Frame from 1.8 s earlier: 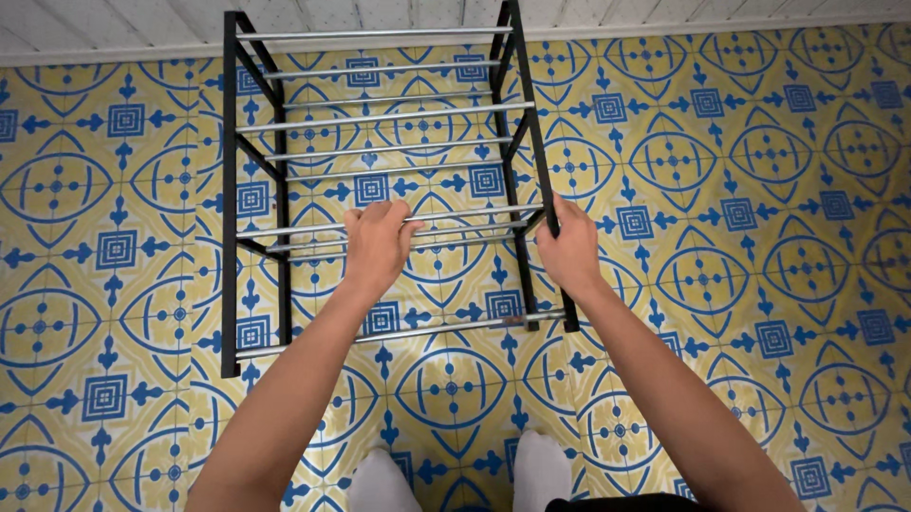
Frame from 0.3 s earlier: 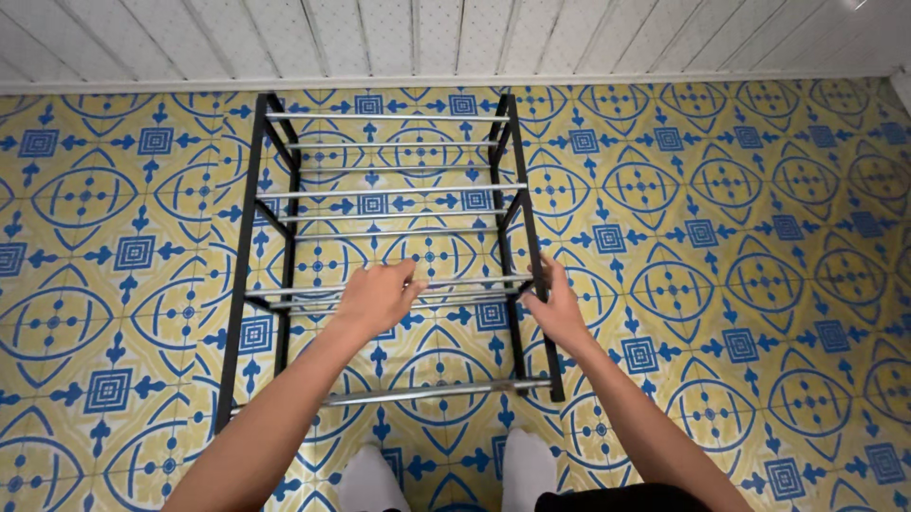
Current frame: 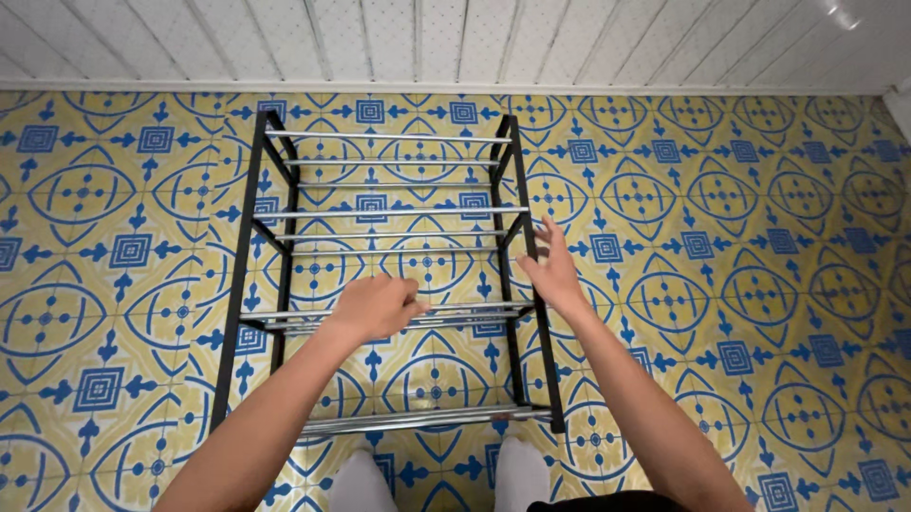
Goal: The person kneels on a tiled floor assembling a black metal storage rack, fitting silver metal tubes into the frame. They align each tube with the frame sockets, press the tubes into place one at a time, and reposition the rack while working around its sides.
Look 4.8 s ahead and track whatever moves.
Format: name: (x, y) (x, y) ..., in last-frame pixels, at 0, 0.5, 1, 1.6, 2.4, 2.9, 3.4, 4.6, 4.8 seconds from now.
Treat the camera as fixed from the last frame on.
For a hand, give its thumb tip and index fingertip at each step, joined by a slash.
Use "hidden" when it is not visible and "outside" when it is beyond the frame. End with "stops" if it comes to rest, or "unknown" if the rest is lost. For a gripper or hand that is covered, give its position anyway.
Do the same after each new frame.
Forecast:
black metal storage rack: (391, 263) (390, 276) stops
silver metal tube: (391, 212) (378, 230) (382, 224) (382, 222) (375, 224) (374, 221) (375, 220) (376, 208) (374, 206)
left hand: (423, 305)/(404, 306) (423, 245)/(421, 216) (433, 231)/(421, 227) (431, 229)/(422, 227) (437, 229)/(441, 229) (435, 228)/(440, 226) (438, 229)/(439, 228) (438, 205)/(436, 205) (431, 202)/(435, 201)
right hand: (519, 258)/(547, 218) (525, 240)/(538, 202) (525, 234)/(536, 207) (528, 235)/(539, 208) (522, 232)/(532, 205) (522, 234)/(532, 207) (521, 233)/(531, 207) (526, 241)/(535, 210) (527, 241)/(534, 210)

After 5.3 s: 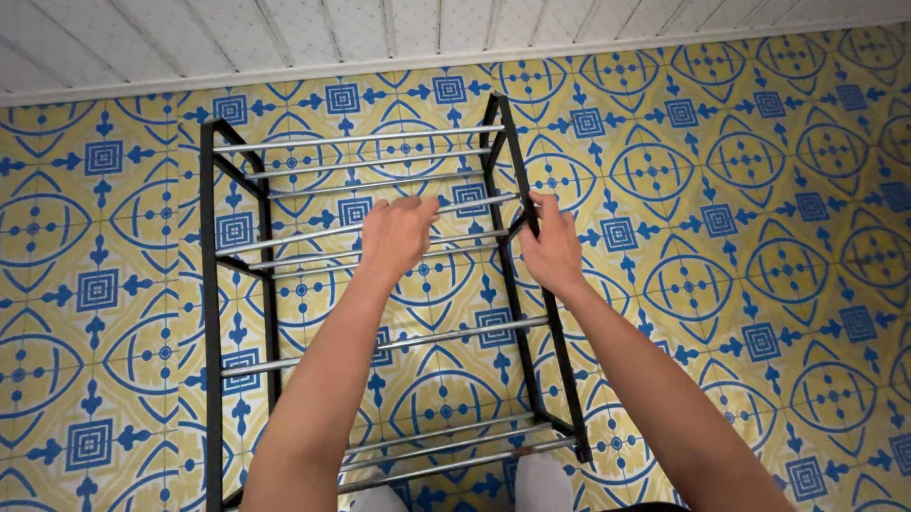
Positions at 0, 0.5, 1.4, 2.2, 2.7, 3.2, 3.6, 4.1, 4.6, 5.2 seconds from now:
silver metal tube: (367, 225) (373, 228) (382, 219) (391, 209) (396, 210) (398, 213) (391, 222) (392, 211) (391, 228) (382, 220)
left hand: (431, 217)/(430, 216) (435, 227)/(432, 229) (500, 226)/(508, 215) (502, 214)/(510, 208) (501, 217)/(508, 212) (459, 225)/(446, 211) (422, 232)/(413, 230) (425, 225)/(420, 230) (410, 234)/(395, 222) (404, 232)/(396, 231)
right hand: (524, 226)/(533, 192) (527, 221)/(534, 189) (529, 215)/(538, 188) (528, 219)/(536, 188) (528, 216)/(535, 188) (527, 218)/(529, 216) stops

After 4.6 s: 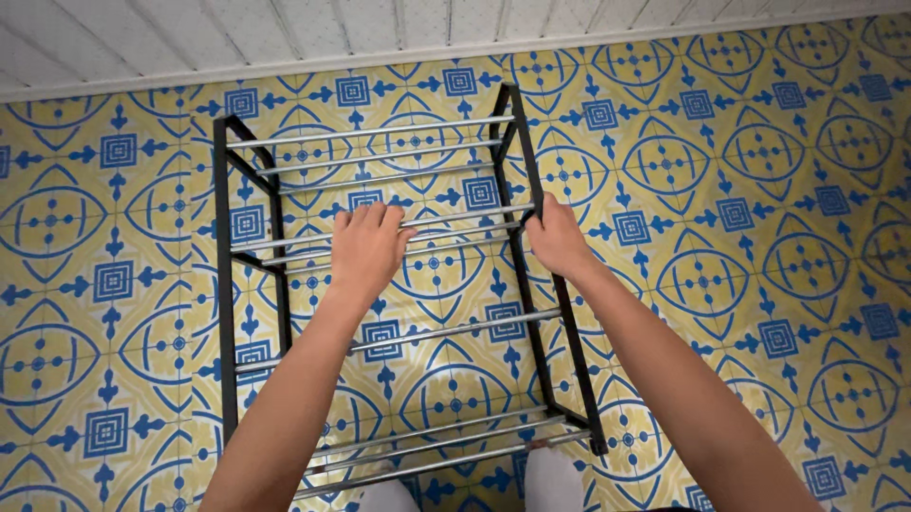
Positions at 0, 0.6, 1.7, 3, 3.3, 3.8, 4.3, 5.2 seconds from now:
black metal storage rack: (399, 274) (397, 275) (396, 303) (406, 324) (390, 343) stops
silver metal tube: (383, 228) (377, 225) (365, 271) (367, 314) stops
silver metal tube: (370, 132) (370, 132) (370, 132) (370, 132) (363, 193) stops
left hand: (413, 230)/(398, 218) (407, 228)/(399, 227) (401, 250)/(389, 251) (410, 229)/(401, 204) (415, 208)/(408, 182) (409, 197)/(406, 195) (406, 186)/(402, 188) (407, 190)/(404, 188)
right hand: (532, 213)/(536, 209) (535, 214)/(536, 211) (531, 231)/(531, 224) (529, 228)/(538, 168) (523, 200)/(530, 149) (530, 192)/(538, 149) stops

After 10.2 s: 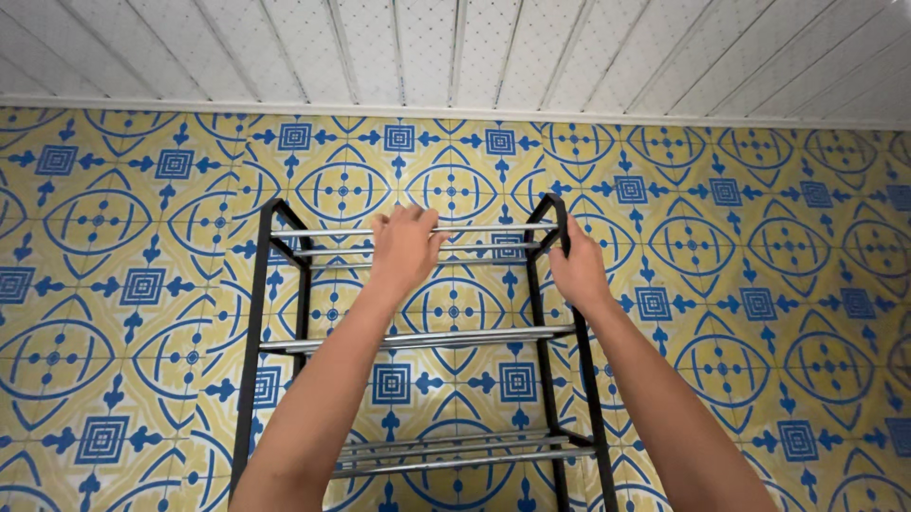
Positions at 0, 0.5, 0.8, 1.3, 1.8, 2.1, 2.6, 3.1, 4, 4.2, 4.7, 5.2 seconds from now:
black metal storage rack: (420, 370) (414, 368) (409, 363) (405, 362) (412, 369) (411, 364) (407, 366) (420, 361) (428, 325) (426, 318) (423, 315) (425, 310)
silver metal tube: (417, 337) (417, 337) (417, 337) (417, 337) (417, 337) (417, 337) (417, 337) (417, 337) (422, 270) (423, 267) (424, 264) (426, 257)
silver metal tube: (413, 230) (421, 203) stops
left hand: (445, 234)/(435, 230) (432, 255)/(426, 236) (437, 253)/(428, 241) (440, 248)/(427, 247) (446, 254)/(434, 247) (448, 246)/(437, 243) (443, 245)/(433, 251) (447, 273)/(440, 259) (424, 277)/(416, 272) (422, 270)/(416, 269) (423, 261)/(417, 268) (418, 262)/(413, 254)
right hand: (558, 247)/(564, 209) (557, 247)/(560, 218) (560, 244)/(558, 243) (559, 246)/(556, 248) (560, 252)/(555, 251) (556, 245)/(555, 245) (555, 248)/(550, 248) (552, 244)/(555, 238) (560, 250)/(551, 267) (567, 243)/(547, 269) (571, 241)/(555, 260) (571, 250)/(557, 253)

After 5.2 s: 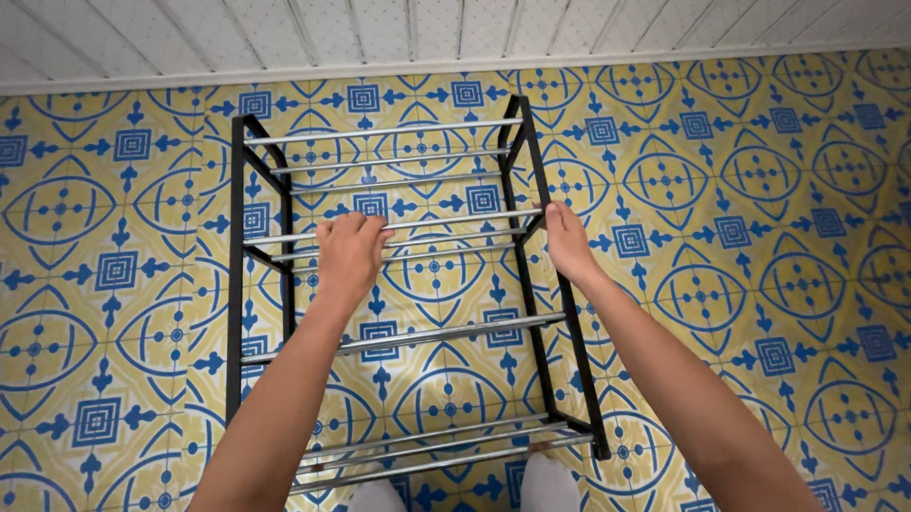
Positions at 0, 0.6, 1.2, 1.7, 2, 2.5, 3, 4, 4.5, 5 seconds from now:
black metal storage rack: (404, 282) (401, 278) (406, 277) (403, 282) (398, 283) (395, 282) (407, 281) (397, 276) (404, 240) (408, 218)
left hand: (390, 232)/(384, 224) (390, 227)/(389, 233) (410, 274)/(416, 253) (411, 256)/(400, 242) (414, 252)/(399, 253) (413, 248)/(400, 248) (420, 246)/(409, 251) (413, 242)/(404, 237) (428, 290)/(413, 270) (413, 260)/(406, 255)
right hand: (553, 205)/(539, 209) (552, 203)/(542, 210) (549, 201)/(538, 221) (556, 205)/(543, 223) (555, 205)/(543, 229) (552, 206)/(539, 227) (553, 199)/(539, 217) (550, 198)/(550, 202) (552, 228)/(542, 240) (554, 211)/(533, 230)

